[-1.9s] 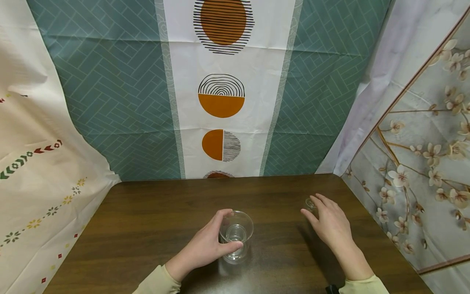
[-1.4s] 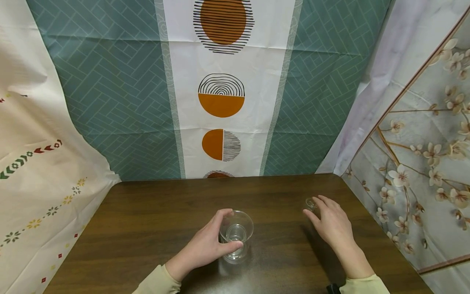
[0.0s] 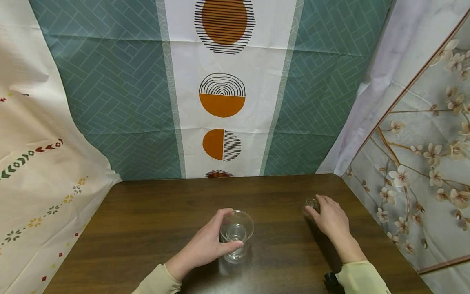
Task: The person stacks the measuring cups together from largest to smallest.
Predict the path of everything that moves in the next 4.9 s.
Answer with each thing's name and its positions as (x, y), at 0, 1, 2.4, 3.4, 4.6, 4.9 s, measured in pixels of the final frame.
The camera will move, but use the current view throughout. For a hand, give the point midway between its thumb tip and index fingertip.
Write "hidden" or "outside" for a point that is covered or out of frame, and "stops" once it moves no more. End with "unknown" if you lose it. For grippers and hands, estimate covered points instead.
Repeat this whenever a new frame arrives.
small clear glass measuring cup: (311, 206) (311, 206) (310, 205) (309, 208) (301, 205) (299, 205)
right hand: (310, 203) (310, 205) (308, 203) (309, 206) (300, 203) (298, 203)

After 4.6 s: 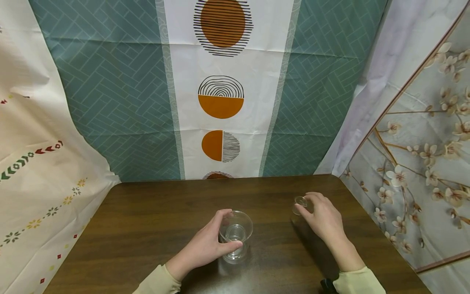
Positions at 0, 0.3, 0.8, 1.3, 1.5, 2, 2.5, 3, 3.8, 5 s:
small clear glass measuring cup: (300, 205) (297, 205) (294, 206) (290, 207) (288, 207) (287, 207) (284, 208) (280, 209) (272, 212) (266, 215)
right hand: (299, 204) (296, 204) (293, 204) (289, 205) (287, 205) (285, 206) (282, 207) (278, 208) (269, 212) (263, 215)

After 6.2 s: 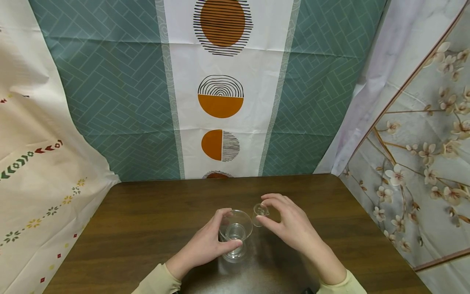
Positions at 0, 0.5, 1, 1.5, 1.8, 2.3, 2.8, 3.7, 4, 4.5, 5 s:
small clear glass measuring cup: (261, 214) (257, 212) (252, 214) (248, 216) (245, 220) (246, 222) (244, 223) (241, 225) stops
right hand: (257, 214) (253, 212) (248, 215) (243, 217) stops

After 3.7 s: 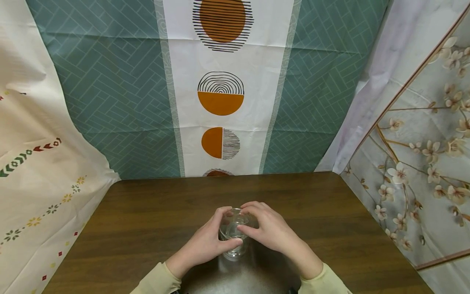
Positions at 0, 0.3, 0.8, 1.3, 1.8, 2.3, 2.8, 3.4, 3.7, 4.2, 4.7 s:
small clear glass measuring cup: (242, 224) (240, 224) (239, 224) (238, 225) (239, 225) (238, 225) (237, 225) (236, 227) (235, 229) stops
right hand: (236, 222) (235, 222) (235, 223) (235, 222) (234, 222) (234, 223) (235, 224) (233, 227) (233, 230) stops

